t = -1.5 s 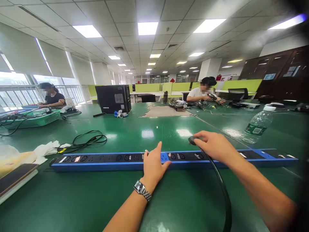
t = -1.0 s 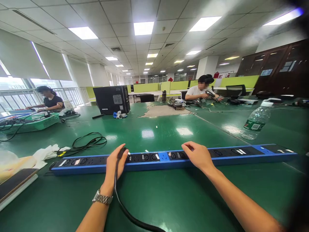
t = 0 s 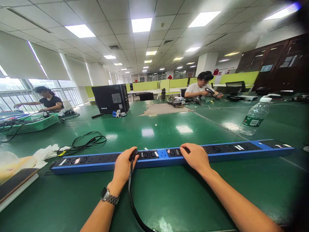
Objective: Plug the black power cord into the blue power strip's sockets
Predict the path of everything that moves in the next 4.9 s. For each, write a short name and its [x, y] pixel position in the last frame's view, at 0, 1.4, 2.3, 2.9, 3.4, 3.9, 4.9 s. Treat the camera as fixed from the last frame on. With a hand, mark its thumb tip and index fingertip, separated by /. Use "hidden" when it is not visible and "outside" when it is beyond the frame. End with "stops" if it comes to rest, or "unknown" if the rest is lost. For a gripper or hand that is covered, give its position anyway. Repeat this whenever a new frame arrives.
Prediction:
black power cord: [130, 195] [169, 192] [177, 185] [222, 180] [222, 183] [218, 183] [125, 206]
left hand: [136, 154]/[136, 148] [164, 152]/[164, 145] [163, 156]/[161, 146] [167, 156]/[166, 153] [166, 156]/[163, 147] [171, 156]/[164, 138] [137, 153]/[136, 148]
right hand: [182, 147]/[180, 149] [182, 147]/[180, 149] [165, 140]/[164, 144] [192, 146]/[189, 146] [191, 147]/[188, 148] [180, 140]/[178, 138] [177, 147]/[178, 147]

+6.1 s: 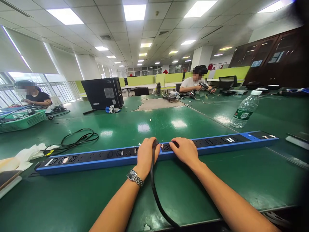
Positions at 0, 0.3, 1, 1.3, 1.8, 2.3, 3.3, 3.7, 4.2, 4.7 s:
black power cord: [155, 193] [165, 187] [168, 187] [169, 189] [152, 194] [157, 192] [196, 175] [217, 173] [214, 177] [207, 175]
left hand: [159, 145]/[158, 141] [162, 146]/[161, 142] [162, 148]/[160, 144] [163, 151]/[162, 143] [160, 149]/[160, 142] [157, 147]/[157, 143] [160, 151]/[153, 144] [160, 151]/[153, 144] [160, 152]/[154, 144] [164, 151]/[157, 135]
right hand: [171, 142]/[171, 142] [171, 142]/[172, 142] [171, 142]/[171, 142] [171, 142]/[171, 142] [171, 142]/[171, 142] [172, 142]/[171, 142] [177, 130]/[174, 132] [186, 140]/[183, 141] [184, 142]/[182, 143] [171, 137]/[170, 136]

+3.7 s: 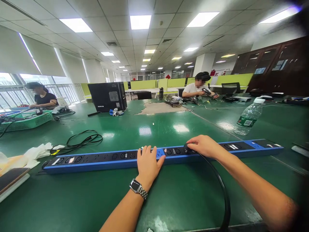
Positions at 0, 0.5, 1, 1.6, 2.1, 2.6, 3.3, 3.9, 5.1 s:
black power cord: [220, 180] [217, 184] [210, 181] [136, 192] [129, 203] [128, 204] [161, 194] [179, 188] [167, 192]
left hand: [163, 155]/[157, 148] [163, 156]/[157, 148] [167, 155]/[161, 139] [129, 143]/[128, 138] [133, 153]/[137, 147] [134, 154]/[135, 147] [160, 149]/[159, 142] [160, 152]/[161, 145] [157, 151]/[158, 144]
right hand: [189, 145]/[186, 146] [187, 147]/[185, 148] [175, 142]/[174, 141] [177, 146]/[177, 146] stops

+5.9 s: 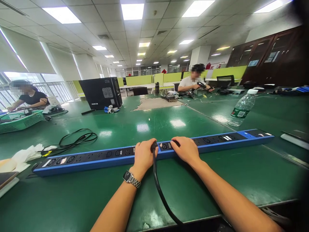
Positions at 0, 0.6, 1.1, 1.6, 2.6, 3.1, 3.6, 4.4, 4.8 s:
black power cord: [159, 189] [166, 186] [167, 185] [204, 175] [219, 174] [214, 176] [201, 180] [154, 183] [133, 197]
left hand: [156, 148]/[157, 141] [156, 150]/[157, 139] [151, 151]/[152, 139] [158, 150]/[159, 149] [160, 155]/[161, 153] [160, 155]/[160, 151] [164, 157]/[156, 138] [136, 142]/[134, 139] [124, 150]/[122, 145]
right hand: [172, 141]/[171, 141] [172, 141]/[171, 142] [152, 145]/[155, 149] [181, 139]/[177, 138] [184, 140]/[181, 137] [181, 142]/[180, 141] [166, 146]/[164, 146] [156, 152]/[153, 148] [156, 152]/[153, 148]

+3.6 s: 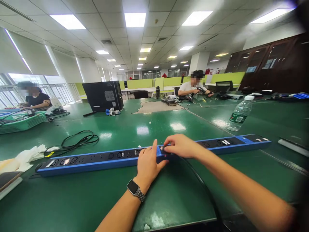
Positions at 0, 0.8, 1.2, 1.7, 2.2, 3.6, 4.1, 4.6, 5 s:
black power cord: [202, 182] [156, 184] [136, 197] [130, 205] [130, 203] [158, 192] [156, 195] [152, 198] [152, 196]
left hand: [166, 159]/[158, 141] [139, 144]/[136, 141] [127, 152]/[125, 147] [131, 154]/[129, 148] [131, 152]/[128, 147] [158, 149]/[156, 143] [157, 148]/[155, 142] stops
right hand: [168, 148]/[166, 148] [158, 154]/[155, 150] stops

